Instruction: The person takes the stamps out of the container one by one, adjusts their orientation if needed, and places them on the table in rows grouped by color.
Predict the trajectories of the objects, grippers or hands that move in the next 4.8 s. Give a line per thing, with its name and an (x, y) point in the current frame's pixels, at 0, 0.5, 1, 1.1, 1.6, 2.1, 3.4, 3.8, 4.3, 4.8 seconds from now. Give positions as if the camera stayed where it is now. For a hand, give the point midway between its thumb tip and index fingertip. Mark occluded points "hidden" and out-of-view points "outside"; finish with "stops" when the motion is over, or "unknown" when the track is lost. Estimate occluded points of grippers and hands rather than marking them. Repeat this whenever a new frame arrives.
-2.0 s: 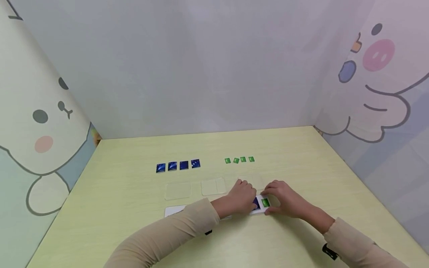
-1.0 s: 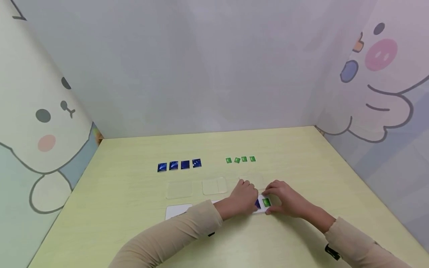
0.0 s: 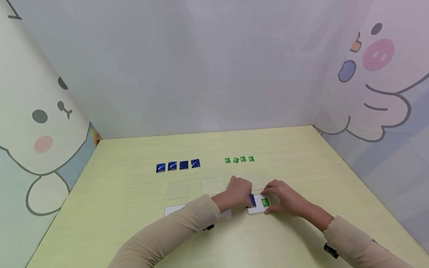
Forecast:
dark blue square stamp: (252, 201) (251, 202) (248, 201) (248, 200) (243, 197) (237, 194) (218, 188) (210, 187) (203, 189) (195, 188)
left hand: (251, 205) (252, 202) (248, 199) (248, 198) (243, 195) (235, 193) (216, 186) (209, 186) (200, 188) (192, 186)

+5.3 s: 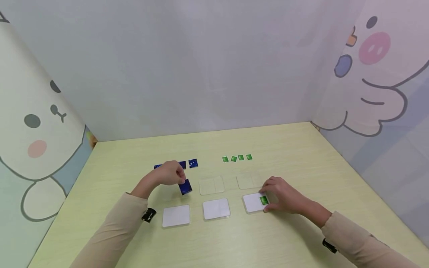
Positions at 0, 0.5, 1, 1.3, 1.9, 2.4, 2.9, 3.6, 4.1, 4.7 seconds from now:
dark blue square stamp: (185, 187) (178, 186) (170, 185) (164, 185) (153, 183) (146, 177) (143, 175) (145, 171) stops
left hand: (183, 185) (176, 184) (166, 184) (160, 183) (145, 179) (139, 172) (137, 170) (139, 168) (144, 168) (145, 166)

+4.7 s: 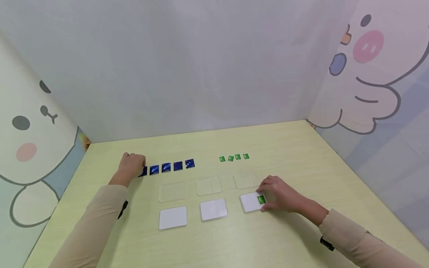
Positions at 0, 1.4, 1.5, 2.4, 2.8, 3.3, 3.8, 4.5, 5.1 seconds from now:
left hand: (140, 168) (141, 168) (142, 168) (158, 164) (166, 165) (175, 167) (181, 166) (189, 168) (197, 171)

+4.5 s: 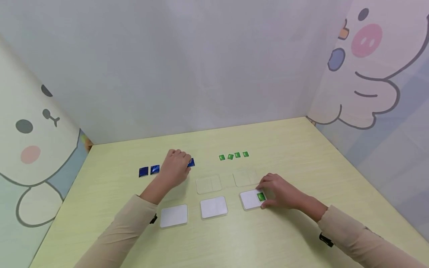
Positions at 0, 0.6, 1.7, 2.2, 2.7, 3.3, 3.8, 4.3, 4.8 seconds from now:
left hand: (188, 167) (196, 170) (209, 172) (214, 174) (220, 176) (227, 179) (234, 182) (242, 186) (249, 192)

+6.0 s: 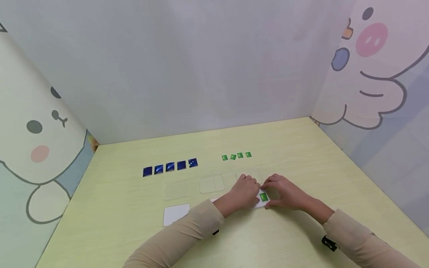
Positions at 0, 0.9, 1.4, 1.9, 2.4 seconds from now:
small green stamp: (264, 197) (265, 196) (262, 194) (261, 195) (257, 192)

